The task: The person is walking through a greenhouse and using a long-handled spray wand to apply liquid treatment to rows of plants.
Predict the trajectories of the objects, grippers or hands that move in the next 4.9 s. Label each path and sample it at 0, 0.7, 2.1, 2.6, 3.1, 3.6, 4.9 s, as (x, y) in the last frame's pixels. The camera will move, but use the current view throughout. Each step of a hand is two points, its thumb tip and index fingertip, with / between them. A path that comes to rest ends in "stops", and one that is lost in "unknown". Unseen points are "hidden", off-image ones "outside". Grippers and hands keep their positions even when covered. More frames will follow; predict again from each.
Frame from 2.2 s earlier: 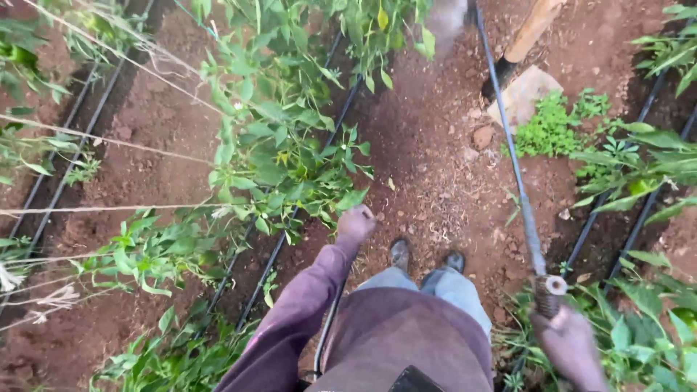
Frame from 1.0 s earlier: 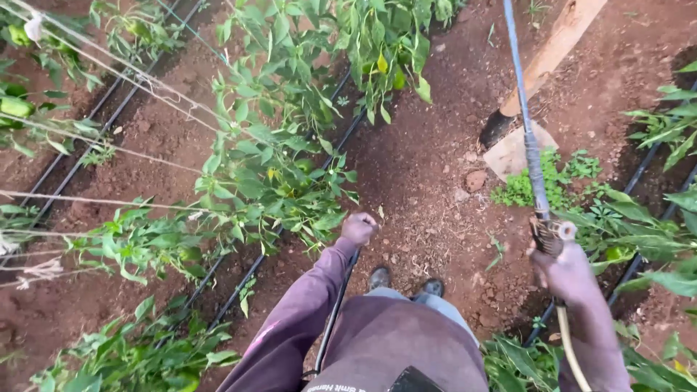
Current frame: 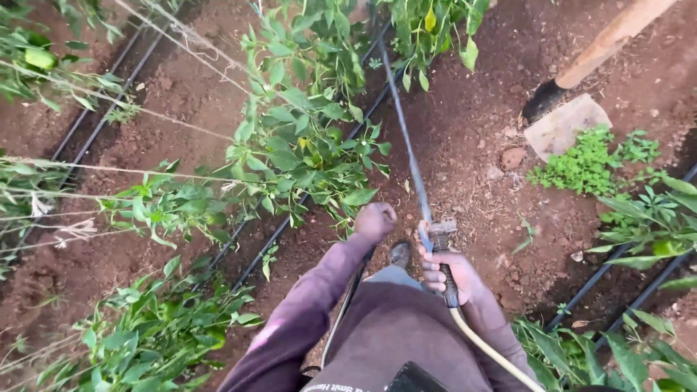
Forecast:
long metal spray wand: (416, 174) (452, 229) outside outside outside outside outside
black sprayer pump lever: (351, 292) (348, 281) (487, 184) (545, 132) outside hidden outside
left hand: (395, 229)/(396, 232) (397, 215)/(400, 213) (553, 119)/(555, 117) (608, 60)/(606, 64) outside outside outside
right hand: (428, 258)/(431, 262) (457, 286)/(466, 293) outside/(691, 200) outside outside outside outside

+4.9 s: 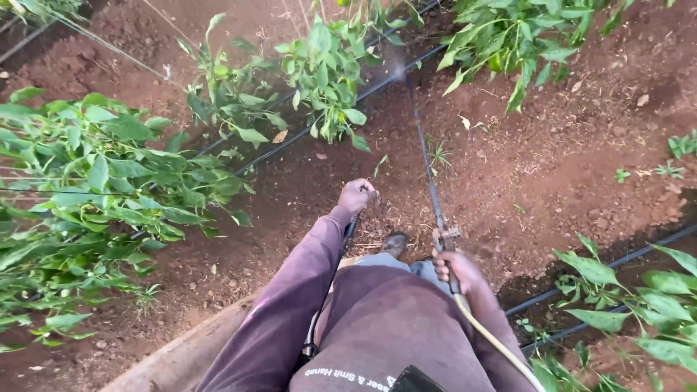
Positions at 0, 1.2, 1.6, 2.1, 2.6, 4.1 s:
long metal spray wand: (430, 185) (593, 266) (584, 248) (545, 237) (550, 184) (611, 109)
black sprayer pump lever: (335, 272) (349, 320) (363, 297) (364, 287) (376, 276) (360, 209)
left hand: (377, 193)/(377, 190) (444, 233)/(438, 228) (450, 229)/(448, 226) (433, 217)/(430, 215) (433, 207)/(436, 213) (418, 151)/(415, 153)
right hand: (433, 258)/(436, 257) (571, 374)/(566, 380) (553, 320)/(554, 334) (519, 286)/(522, 287) (520, 239)/(523, 240) (547, 214)/(546, 220)

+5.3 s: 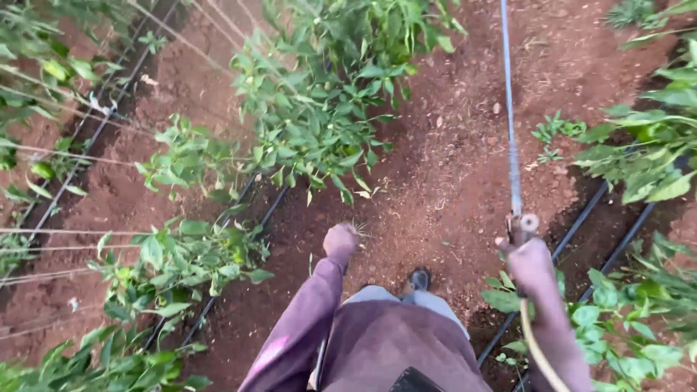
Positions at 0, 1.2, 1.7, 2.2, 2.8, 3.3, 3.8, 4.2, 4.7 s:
long metal spray wand: (513, 152) (517, 102) (438, 190) (527, 160) (560, 38) outside outside outside outside
black sprayer pump lever: (323, 343) (338, 259) (330, 246) (339, 243) (387, 195) (413, 153) (446, 95) (431, 115) (429, 76)
left hand: (357, 234)/(356, 234) (376, 186)/(376, 188) (373, 185)/(379, 190) (368, 170)/(376, 168) (420, 119)/(423, 119) (437, 82)/(441, 84) (487, 37)/(483, 42) (466, 48)/(464, 51) (466, 9)/(462, 13)
right hand: (499, 242)/(507, 255) (519, 197)/(520, 203) (435, 222)/(435, 220) (549, 254)/(554, 264) (555, 123)/(559, 130) (570, 56)/(570, 64) (536, 68)/(535, 77) (584, 16)/(589, 30) outside

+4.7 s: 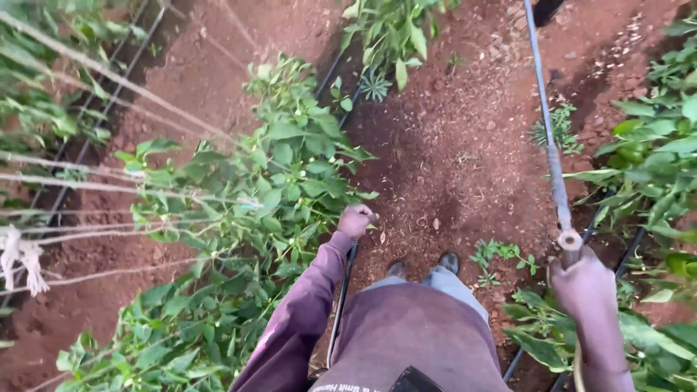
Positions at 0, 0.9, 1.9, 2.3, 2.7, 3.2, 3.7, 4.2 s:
long metal spray wand: (551, 147) (518, 147) outside outside outside outside outside outside
black sprayer pump lever: (342, 294) (443, 295) (390, 217) (389, 202) (439, 144) (562, 26) (488, 103) (472, 45)
left hand: (378, 214)/(374, 217) (467, 228)/(469, 246) (410, 139)/(410, 140) (399, 122)/(396, 125) (459, 66)/(460, 70) outside (519, 22)/(522, 24) outside
right hand: (552, 264)/(564, 264) (520, 212)/(528, 222) (563, 75)/(567, 77) (549, 98)/(550, 109) (591, 68)/(590, 80) (580, 57)/(581, 68) (638, 11)/(635, 22) outside

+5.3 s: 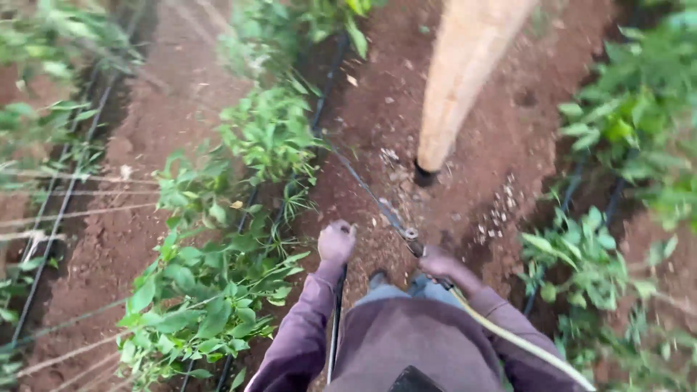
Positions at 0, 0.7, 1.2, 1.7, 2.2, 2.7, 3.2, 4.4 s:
long metal spray wand: (381, 205) (490, 94) (546, 46) (532, 20) outside outside outside outside
black sprayer pump lever: (338, 310) (440, 253) (416, 222) (470, 249) (615, 37) (518, 51) (472, 58) outside
left hand: (352, 227)/(350, 231) (466, 212)/(450, 235) (463, 150)/(460, 160) (493, 115)/(489, 116) outside/(607, 15) (491, 46)/(491, 51) (454, 1)/(450, 1) outside
right hand: (420, 261)/(423, 269) (510, 190)/(518, 196) (570, 132)/(574, 141) (588, 86)/(596, 101) (631, 81)/(630, 93) (560, 45)/(565, 56) outside outside

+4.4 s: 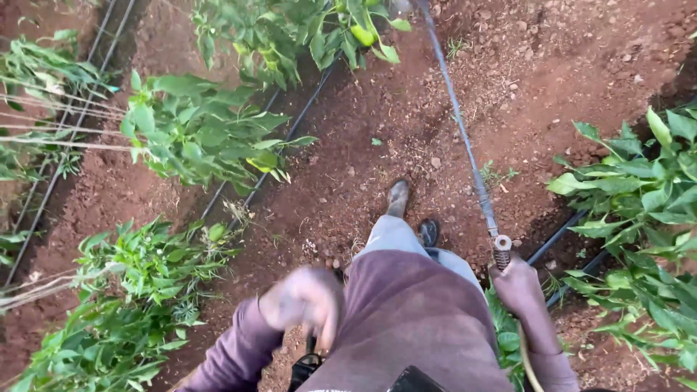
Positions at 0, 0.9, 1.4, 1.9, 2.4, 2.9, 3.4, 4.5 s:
long metal spray wand: (466, 147) (438, 178) (467, 148) (487, 131) outside outside outside outside
black sprayer pump lever: (311, 340) (343, 291) (345, 259) (357, 191) (362, 183) (374, 135) (412, 112) (458, 62)
left hand: (317, 301)/(334, 320) (379, 185)/(382, 188) (384, 167)/(388, 171) (415, 127)/(412, 137) (411, 60)/(410, 66) (402, 40)/(401, 43) (448, 9)/(445, 12) outside
right hand: (487, 267)/(507, 260) (467, 275)/(474, 290) (485, 243)/(493, 256) (502, 196)/(511, 212) (539, 38)/(550, 42) (515, 64)/(518, 69) (528, 54)/(532, 66) outside

